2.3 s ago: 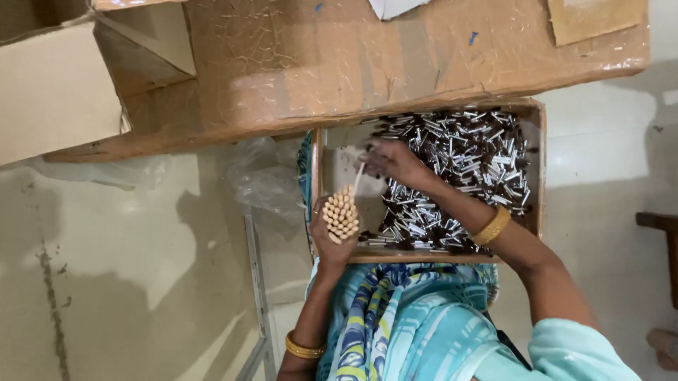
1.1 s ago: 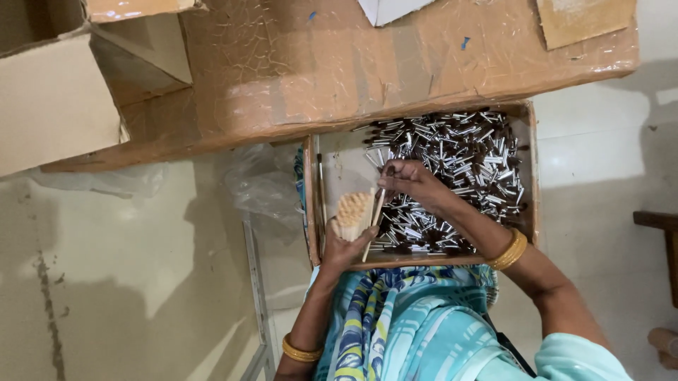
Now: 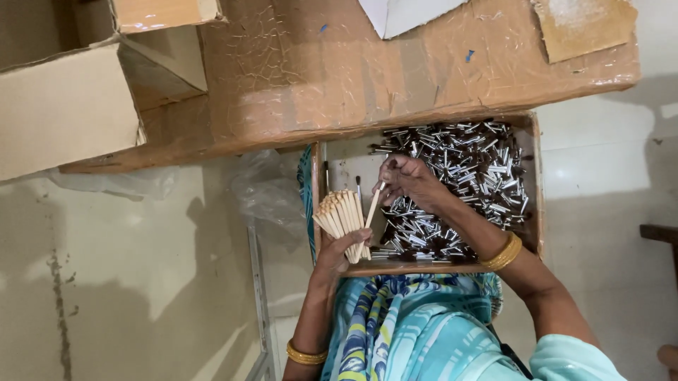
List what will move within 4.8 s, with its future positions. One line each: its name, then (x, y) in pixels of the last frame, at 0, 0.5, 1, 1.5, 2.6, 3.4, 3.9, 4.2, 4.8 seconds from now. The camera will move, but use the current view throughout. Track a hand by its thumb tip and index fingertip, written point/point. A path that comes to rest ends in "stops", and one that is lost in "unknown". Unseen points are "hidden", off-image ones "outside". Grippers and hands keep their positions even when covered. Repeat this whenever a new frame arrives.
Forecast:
bundle of wooden brush handles: (342, 220) (371, 220) (350, 223) (347, 218) (340, 216) (352, 221) (337, 213) (342, 215) (348, 227)
small paintbrush: (375, 201) (380, 194) (337, 188) (337, 188) hidden hidden hidden hidden hidden
right hand: (386, 173)/(383, 177) (379, 183)/(384, 189) (390, 160)/(380, 149) (391, 178)/(388, 183) (382, 172)/(376, 175) (367, 149)/(375, 156) (384, 166)/(380, 169) (385, 177)/(383, 179) (370, 156)/(377, 162)

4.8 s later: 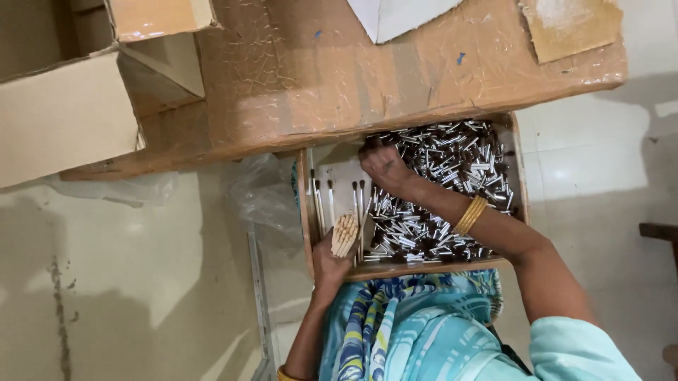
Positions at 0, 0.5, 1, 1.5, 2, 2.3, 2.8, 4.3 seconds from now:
bundle of wooden brush handles: (344, 233) (330, 221) (335, 222) (366, 229) (340, 231) (341, 226) (328, 224) (322, 228)
left hand: (357, 241)/(349, 227) (353, 224)/(351, 214) (361, 228)/(355, 218) (368, 232)/(360, 218) (357, 242)/(350, 234) (359, 241)/(355, 230) (350, 228)/(351, 220) (345, 232)/(341, 224)
right hand: (366, 164)/(372, 169) (377, 171)/(375, 172) (380, 186)/(377, 193) (377, 190)/(377, 196) (367, 155)/(354, 140) (369, 159)/(371, 159) (373, 174)/(369, 178) (374, 158)/(372, 151)

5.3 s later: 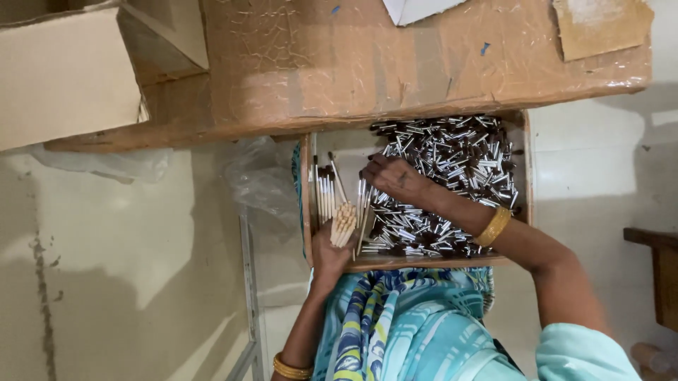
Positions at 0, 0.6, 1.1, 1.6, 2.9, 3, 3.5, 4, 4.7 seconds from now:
bundle of wooden brush handles: (343, 223) (327, 217) (366, 234) (335, 219) (337, 218) (334, 215) (343, 212) (337, 223) (345, 212)
small paintbrush: hidden (359, 199) (372, 204) hidden hidden hidden hidden hidden hidden
left hand: (355, 233)/(349, 218) (348, 220)/(349, 213) (376, 235)/(364, 220) (355, 228)/(348, 218) (359, 226)/(352, 218) (356, 222)/(349, 208) (370, 215)/(362, 204) (355, 230)/(345, 220) (370, 217)/(363, 206)
right hand: (376, 187)/(366, 171) (375, 165)/(371, 169) (378, 188)/(377, 191) (386, 149)/(370, 137) (379, 160)/(370, 150) (375, 159)/(371, 155) (385, 175)/(379, 176) (366, 154)/(364, 153) (384, 181)/(383, 182)

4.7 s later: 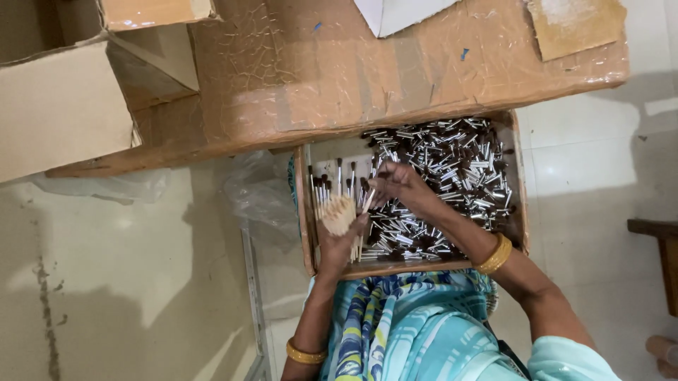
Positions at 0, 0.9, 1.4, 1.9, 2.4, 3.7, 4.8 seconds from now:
bundle of wooden brush handles: (338, 215) (335, 218) (337, 210) (335, 227) (329, 213) (333, 216) (357, 233)
left hand: (363, 218)/(355, 208) (357, 221)/(354, 215) (362, 214)/(360, 206) (353, 233)/(346, 227) (350, 213)/(352, 206) (355, 218)/(357, 210) (362, 233)/(353, 217)
right hand: (373, 181)/(373, 183) (379, 157)/(382, 154) (376, 176)/(373, 179) (362, 154)/(369, 156) (374, 167)/(370, 168) (377, 173)/(374, 174) (363, 185)/(361, 185)

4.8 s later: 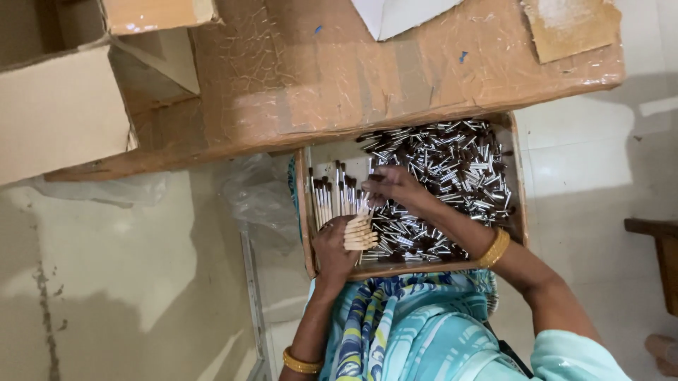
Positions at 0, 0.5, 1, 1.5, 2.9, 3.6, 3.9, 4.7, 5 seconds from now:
bundle of wooden brush handles: (359, 233) (336, 227) (325, 222) (334, 217) (333, 212) (336, 226) (328, 218) (341, 227) (328, 225)
left hand: (364, 233)/(355, 217) (341, 225)/(334, 211) (345, 226)/(339, 212) (356, 220)/(356, 213) (353, 214)/(360, 209) (352, 229)/(346, 222) (350, 220)/(348, 213) (353, 231)/(347, 222) (348, 230)/(349, 226)
right hand: (366, 185)/(363, 185) (363, 166)/(360, 166) (373, 145)/(371, 133) (372, 184)/(370, 186) (383, 167)/(379, 171) (377, 162)/(373, 149) (372, 149)/(375, 143) (369, 156)/(360, 142) (373, 156)/(366, 144)

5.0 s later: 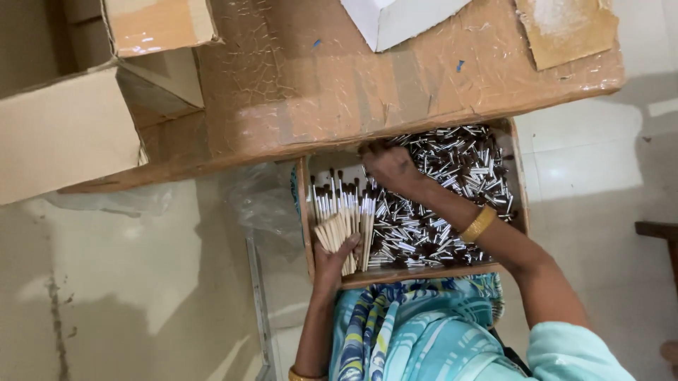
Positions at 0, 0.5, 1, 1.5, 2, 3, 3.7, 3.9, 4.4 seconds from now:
bundle of wooden brush handles: (334, 233) (338, 227) (357, 231) (332, 235) (330, 230) (329, 229) (337, 225) (334, 231) (347, 238)
small paintbrush: hidden hidden hidden hidden hidden (359, 210) (374, 209) (370, 213) hidden
left hand: (353, 237)/(354, 233) (361, 231)/(362, 225) (363, 233)/(360, 222) (351, 237)/(351, 230) (352, 229)/(355, 223) (350, 229)/(353, 219) (357, 230)/(361, 223) (361, 230)/(361, 226) (354, 245)/(350, 229)
right hand: (377, 164)/(369, 152) (377, 187)/(374, 190) (370, 196)/(374, 202) (364, 173)/(366, 170) (375, 184)/(374, 187) (374, 174)/(369, 177) (385, 186)/(384, 190) (378, 195)/(379, 196) (372, 176)/(371, 163)

